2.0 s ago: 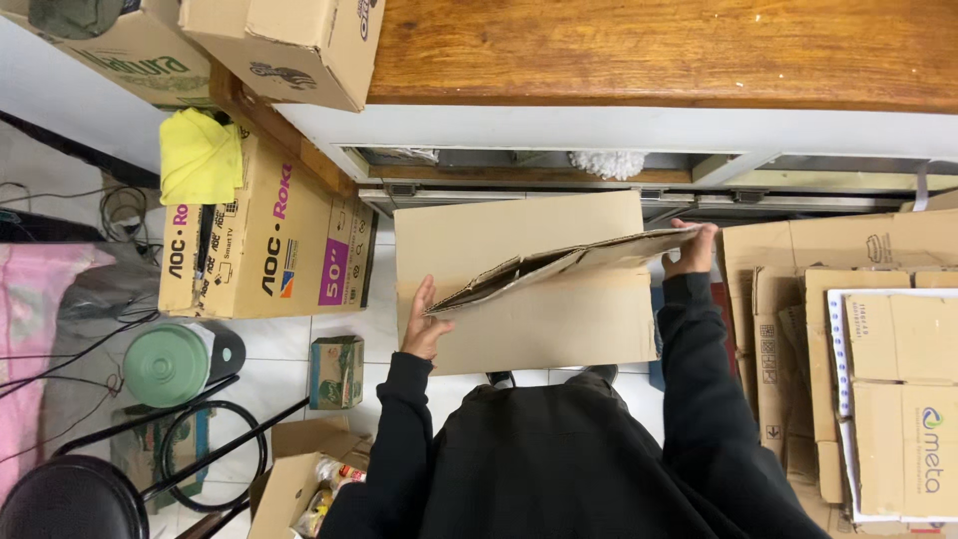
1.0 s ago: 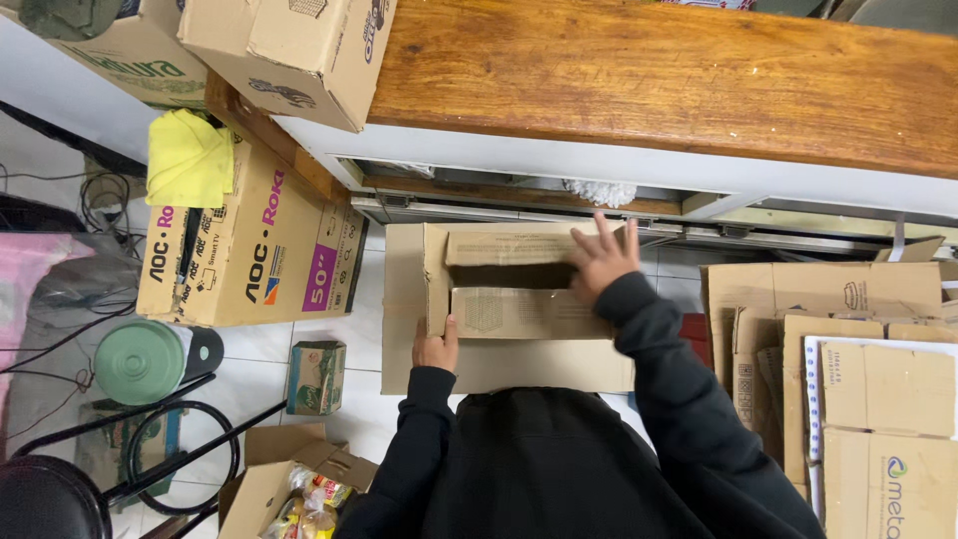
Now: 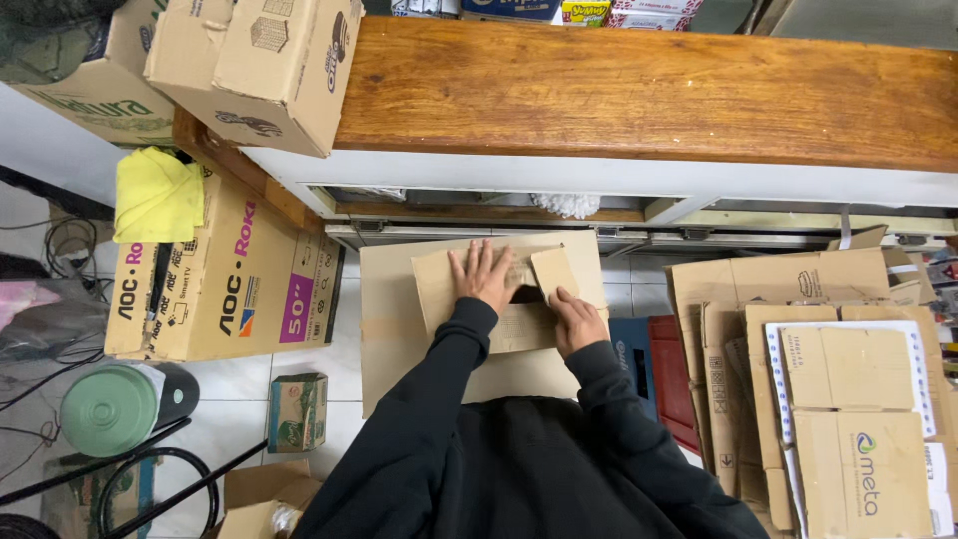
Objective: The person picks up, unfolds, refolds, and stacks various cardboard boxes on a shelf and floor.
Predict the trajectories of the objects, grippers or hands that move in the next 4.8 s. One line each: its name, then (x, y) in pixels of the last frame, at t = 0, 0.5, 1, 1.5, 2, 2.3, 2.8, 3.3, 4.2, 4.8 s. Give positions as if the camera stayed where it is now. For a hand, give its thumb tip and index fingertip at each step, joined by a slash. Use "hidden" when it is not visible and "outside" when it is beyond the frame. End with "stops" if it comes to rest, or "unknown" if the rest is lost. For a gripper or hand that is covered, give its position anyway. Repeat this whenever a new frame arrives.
brown cardboard box with green print: (501, 296) (502, 297) (505, 313) (514, 328) (514, 334) (512, 294) (513, 311) (505, 306) (488, 298) (505, 306)
left hand: (523, 282)/(510, 245) (510, 240)/(490, 230) (460, 311)/(472, 289) (489, 319)/(487, 278) (418, 299)/(420, 317) (439, 307)/(416, 282) (466, 358)/(449, 315) (463, 323)/(451, 294) (507, 256)/(484, 256) (474, 294)/(480, 292)
right hand: (560, 318)/(549, 293) (537, 341)/(537, 324) (480, 342)/(489, 318) (495, 355)/(507, 337) (588, 280)/(597, 311) (625, 289)/(595, 289) (582, 306)/(607, 261) (563, 306)/(548, 296) (540, 349)/(526, 329) (490, 336)/(494, 296)

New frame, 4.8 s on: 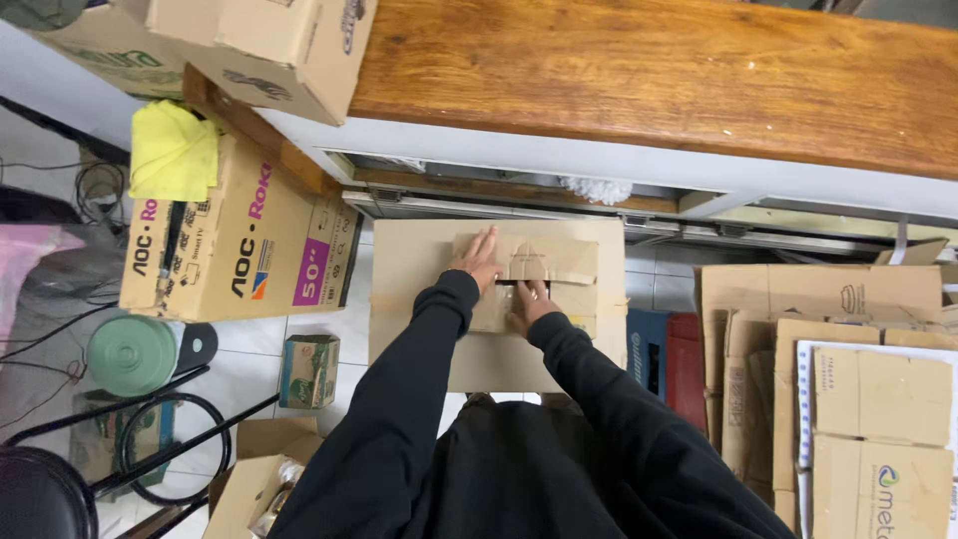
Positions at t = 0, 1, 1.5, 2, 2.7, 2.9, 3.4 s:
brown cardboard box with green print: (527, 287) (536, 312) (534, 317) (564, 256) (471, 86) outside outside
left hand: (496, 273)/(502, 271) (487, 303)/(469, 272) (494, 317)/(480, 321) (463, 277)/(466, 257) (387, 255)/(372, 201) (368, 311)/(375, 286) (309, 270)/(322, 253)
right hand: (508, 316)/(516, 276) (516, 335)/(533, 316) (552, 324)/(574, 322) (614, 234)/(597, 222) (561, 148)/(554, 101) outside outside

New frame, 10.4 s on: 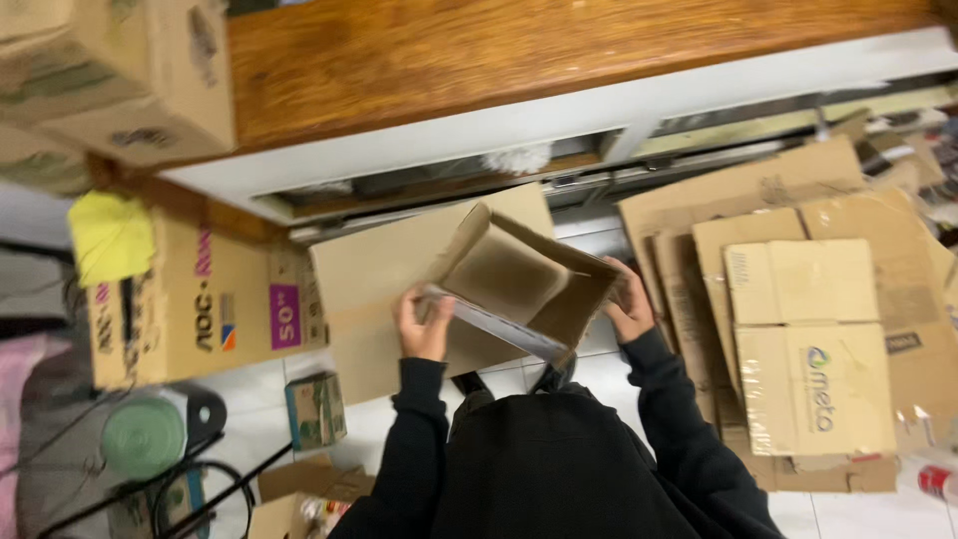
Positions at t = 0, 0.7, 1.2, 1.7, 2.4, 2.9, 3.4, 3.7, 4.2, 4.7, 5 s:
white Guaymallen cardboard box: (521, 287) (473, 283) (466, 290) (471, 304) (477, 300) (476, 306) (467, 317) (474, 320) (493, 305) (479, 277) (481, 285)
left hand: (455, 299)/(420, 288) (407, 279)/(404, 281) (409, 324)/(411, 326) (466, 340)/(440, 289) (483, 255)/(473, 242) (447, 325)/(448, 286) (438, 298)/(435, 266) (423, 298)/(390, 284) (416, 299)/(415, 301) (457, 333)/(408, 276) (462, 360)/(462, 306)
right hand: (595, 299)/(611, 259) (540, 277)/(537, 234) (459, 317)/(445, 236) (479, 318)/(464, 297) (510, 327)/(500, 315) (478, 324)/(470, 309) (469, 374)/(482, 360) (464, 344)/(466, 311) (572, 261)/(557, 273) (528, 284)/(543, 260) (531, 272)/(542, 237)

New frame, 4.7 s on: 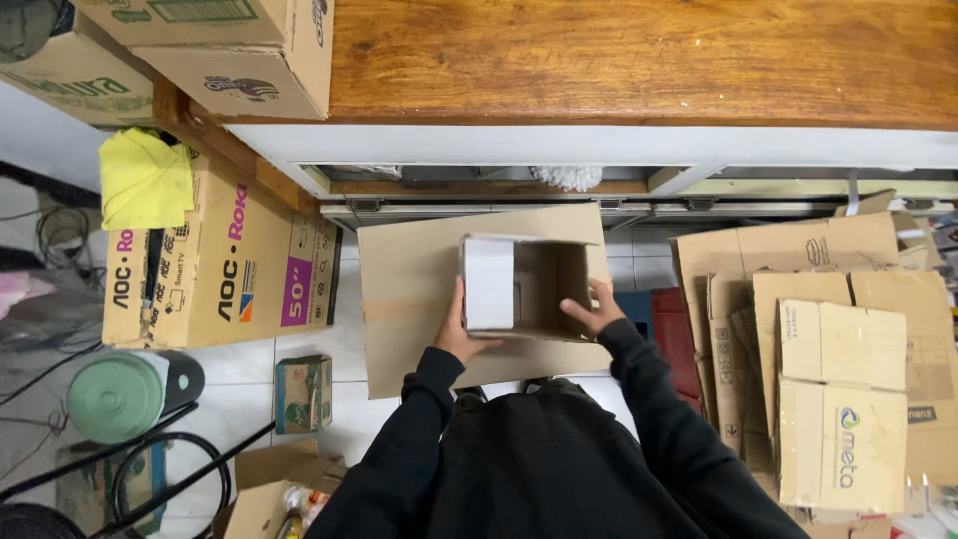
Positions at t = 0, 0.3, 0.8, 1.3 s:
white Guaymallen cardboard box: (527, 287) (526, 295) (523, 314) (514, 308)
left hand: (507, 343)/(461, 275) (502, 370)/(508, 314) (488, 342)/(504, 322) (484, 340)/(441, 319)
right hand: (568, 302)/(584, 279) (574, 290)/(588, 256) (561, 292)/(564, 256) (574, 292)/(572, 236)

